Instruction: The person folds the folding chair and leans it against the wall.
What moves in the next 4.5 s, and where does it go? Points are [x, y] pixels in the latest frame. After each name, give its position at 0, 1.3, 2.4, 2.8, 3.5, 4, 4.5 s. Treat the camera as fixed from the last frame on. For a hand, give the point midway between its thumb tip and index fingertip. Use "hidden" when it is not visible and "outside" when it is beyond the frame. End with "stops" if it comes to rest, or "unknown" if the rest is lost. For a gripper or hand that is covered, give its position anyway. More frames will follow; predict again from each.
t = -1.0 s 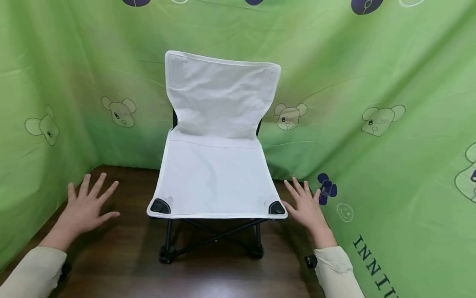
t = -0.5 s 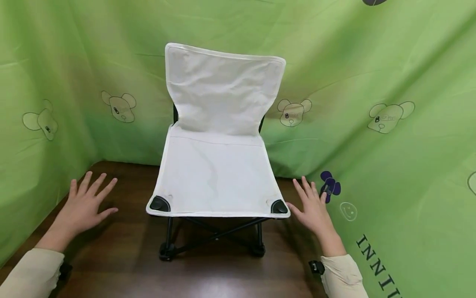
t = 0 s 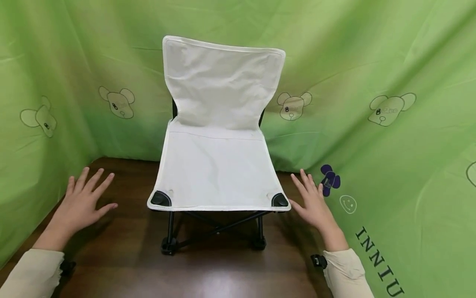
left hand: [128, 189] [130, 191] [138, 194] [145, 197] [162, 200] [175, 206] [175, 207]
right hand: [302, 187] [308, 190] [304, 200] [299, 202] [292, 204] stops

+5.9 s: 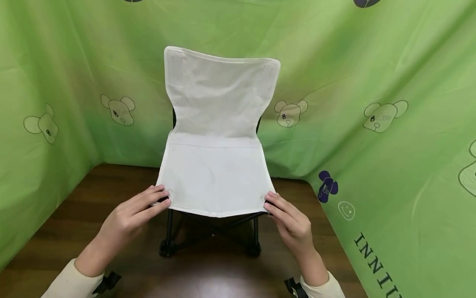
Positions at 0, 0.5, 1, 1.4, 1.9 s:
left hand: [175, 203] [177, 198] [179, 194] [182, 190] [184, 188]
right hand: [280, 209] [277, 205] [274, 203] [271, 199] [270, 196]

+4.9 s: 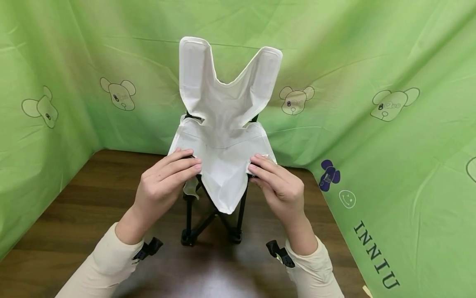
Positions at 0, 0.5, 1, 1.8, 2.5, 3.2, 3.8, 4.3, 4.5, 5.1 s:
white folding chair: [223, 142] [224, 142] [226, 141] [228, 140] [231, 136] stops
left hand: [208, 167] [212, 165] [217, 163] [227, 160] [237, 155] [241, 154] [235, 151] [218, 151] [210, 155] [201, 168]
right hand: [262, 173] [259, 171] [258, 166] [256, 161] [254, 157] [253, 154] [254, 153] [266, 154] [275, 155] [290, 159]

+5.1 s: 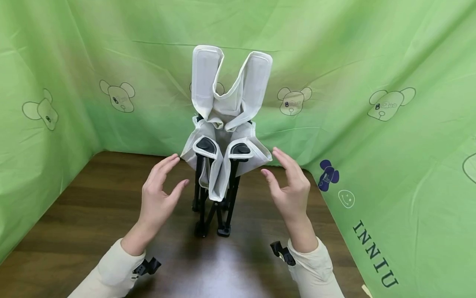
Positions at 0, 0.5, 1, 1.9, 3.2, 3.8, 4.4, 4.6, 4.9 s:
left hand: [196, 169] [198, 184] [201, 193] [213, 204] [218, 205] [218, 204] [218, 198] stops
right hand: [281, 160] [283, 170] [275, 178] [259, 194] [242, 203] [241, 202] [240, 197] stops

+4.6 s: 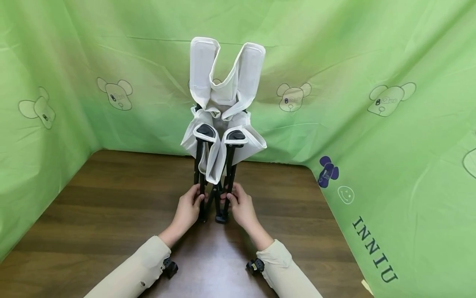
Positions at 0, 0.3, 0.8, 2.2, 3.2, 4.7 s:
white folding chair: [222, 125] [224, 125] [224, 124] [233, 116] stops
left hand: [218, 192] [218, 192] [219, 190] [227, 177] stops
right hand: [239, 191] [240, 190] [240, 189] [247, 177] [248, 176] [251, 174]

